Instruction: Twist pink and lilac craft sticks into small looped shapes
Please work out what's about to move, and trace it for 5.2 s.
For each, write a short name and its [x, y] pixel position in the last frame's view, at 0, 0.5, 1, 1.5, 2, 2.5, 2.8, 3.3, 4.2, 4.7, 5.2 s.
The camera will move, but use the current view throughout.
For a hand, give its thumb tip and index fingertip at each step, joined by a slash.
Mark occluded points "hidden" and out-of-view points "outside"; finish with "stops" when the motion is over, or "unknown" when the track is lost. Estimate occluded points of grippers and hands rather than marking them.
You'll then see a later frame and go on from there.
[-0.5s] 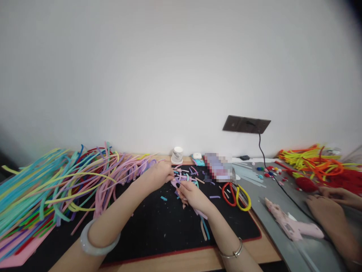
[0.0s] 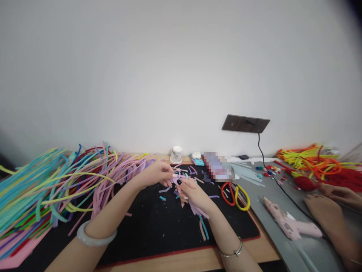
pink and lilac pipe cleaner bundle: [184, 191] [184, 190] [182, 191] [179, 196] [175, 196] [175, 197] [174, 199] [176, 198] [172, 205] [176, 176] [179, 179]
left hand: [177, 176]/[174, 179] [180, 170]/[174, 176] [176, 169]/[172, 174] [176, 176]/[173, 182] [173, 178]/[166, 191] [175, 179]/[169, 189] [177, 180]/[176, 188] [172, 175]/[173, 186] [173, 214]/[168, 218] [176, 183]/[170, 191] [179, 186]/[173, 194]
right hand: [178, 181]/[180, 191] [178, 179]/[179, 188] [176, 183]/[178, 192] [173, 189]/[172, 195] [171, 193]/[170, 197] [172, 194]/[169, 196] [169, 198]/[170, 202] [170, 196]/[170, 201] [179, 210]/[177, 217] [182, 181]/[180, 179] [175, 181]/[183, 187]

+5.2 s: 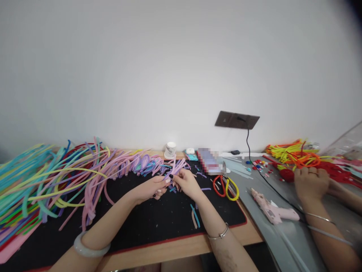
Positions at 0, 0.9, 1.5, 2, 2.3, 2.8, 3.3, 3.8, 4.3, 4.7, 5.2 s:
pink and lilac pipe cleaner bundle: [172, 173] [175, 174] [175, 174] [175, 176] [178, 175] [179, 175] [180, 178] stops
left hand: [172, 179]/[166, 187] [175, 181]/[167, 188] [175, 180]/[168, 188] [174, 183]/[170, 191] [172, 179]/[174, 188] [173, 179]/[170, 186] [175, 184]/[172, 192] [176, 184]/[171, 186] stops
right hand: [169, 175]/[176, 180] [171, 178]/[176, 185] [178, 168]/[180, 173] [169, 175]/[172, 179] [177, 169]/[179, 173] [176, 171]/[179, 170] [172, 176]/[176, 184] [174, 172]/[178, 182] stops

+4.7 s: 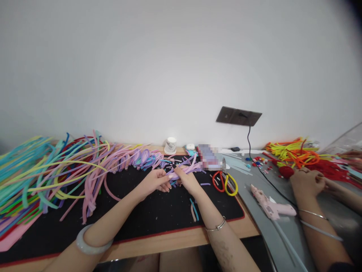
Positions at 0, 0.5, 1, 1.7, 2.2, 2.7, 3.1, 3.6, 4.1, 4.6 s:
pink and lilac pipe cleaner bundle: [179, 173] [179, 173] [178, 174] [178, 176] [177, 180] stops
left hand: [175, 175]/[166, 181] [175, 176]/[168, 179] [176, 181]/[173, 184] [177, 182]/[172, 191] [177, 185]/[168, 193] [177, 183]/[168, 186] [177, 182]/[170, 186] [177, 181]/[170, 185] [178, 193]/[172, 195] [179, 193]/[174, 195]
right hand: [174, 167]/[178, 175] [175, 166]/[179, 174] [174, 169]/[178, 175] [173, 167]/[173, 175] [170, 170]/[175, 176] [171, 168]/[174, 176] [173, 167]/[174, 177] [174, 166]/[174, 175] [168, 172]/[171, 177] [169, 171]/[171, 177]

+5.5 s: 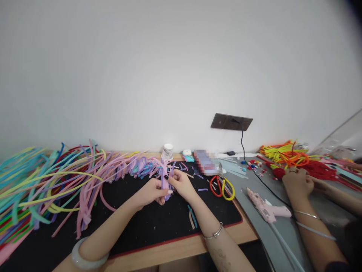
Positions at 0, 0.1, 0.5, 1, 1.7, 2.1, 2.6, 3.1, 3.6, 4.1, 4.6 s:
pink and lilac pipe cleaner bundle: [165, 181] [165, 181] [166, 185] [168, 191] [170, 191] [170, 188] [169, 186] [169, 187] [170, 184] [171, 183] [171, 181]
left hand: [174, 192]/[167, 198] [174, 192]/[167, 197] [174, 198]/[166, 203] [173, 208]/[164, 213] [174, 205]/[168, 210] [170, 186]/[159, 195] [174, 189]/[168, 194] [172, 202]/[165, 208] [173, 193]/[167, 204] [170, 183]/[168, 195] [171, 190]/[166, 198]
right hand: [165, 177]/[170, 179] [165, 177]/[171, 180] [166, 177]/[175, 182] [165, 186]/[175, 188] [166, 183]/[173, 186] [168, 179]/[172, 182] [169, 178]/[172, 181] [167, 179]/[171, 181] [168, 177]/[172, 179] [171, 173]/[175, 178] [171, 174]/[175, 178]

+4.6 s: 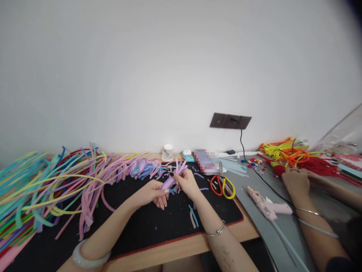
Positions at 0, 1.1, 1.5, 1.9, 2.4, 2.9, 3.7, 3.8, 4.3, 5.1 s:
pink and lilac pipe cleaner bundle: [171, 181] [167, 185] [168, 184] [168, 184] [168, 184] [168, 185] [168, 191] [168, 191] [172, 179] [170, 181]
left hand: [172, 190]/[167, 198] [173, 185]/[168, 197] [173, 185]/[168, 197] [172, 185]/[168, 196] [173, 185]/[167, 196] [174, 186]/[168, 198] [174, 193]/[168, 206] [175, 193]/[168, 205] [169, 179]/[164, 189] [168, 177]/[165, 186]
right hand: [171, 174]/[175, 178] [169, 178]/[171, 178] [173, 173]/[172, 170] [175, 172]/[176, 167] [172, 176]/[174, 169] [173, 173]/[173, 171] [165, 186]/[173, 191] [165, 184]/[173, 190] [175, 170]/[176, 179] [173, 173]/[176, 182]

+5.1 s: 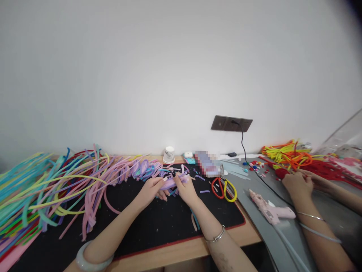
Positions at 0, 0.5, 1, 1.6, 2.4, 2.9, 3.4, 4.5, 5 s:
pink and lilac pipe cleaner bundle: [171, 183] [170, 182] [168, 185] [169, 184] [170, 186] [174, 185] [170, 192] [168, 198] [171, 193]
left hand: [170, 179]/[166, 188] [166, 175]/[163, 185] [167, 175]/[164, 195] [163, 174]/[163, 194] [171, 179]/[167, 193] [170, 182]/[171, 180] [175, 193]/[169, 204] [176, 194]/[169, 205] [175, 188]/[168, 202]
right hand: [175, 175]/[177, 184] [175, 175]/[175, 184] [172, 179]/[171, 190] [174, 179]/[173, 188] [173, 178]/[170, 189] [174, 176]/[174, 185] unknown

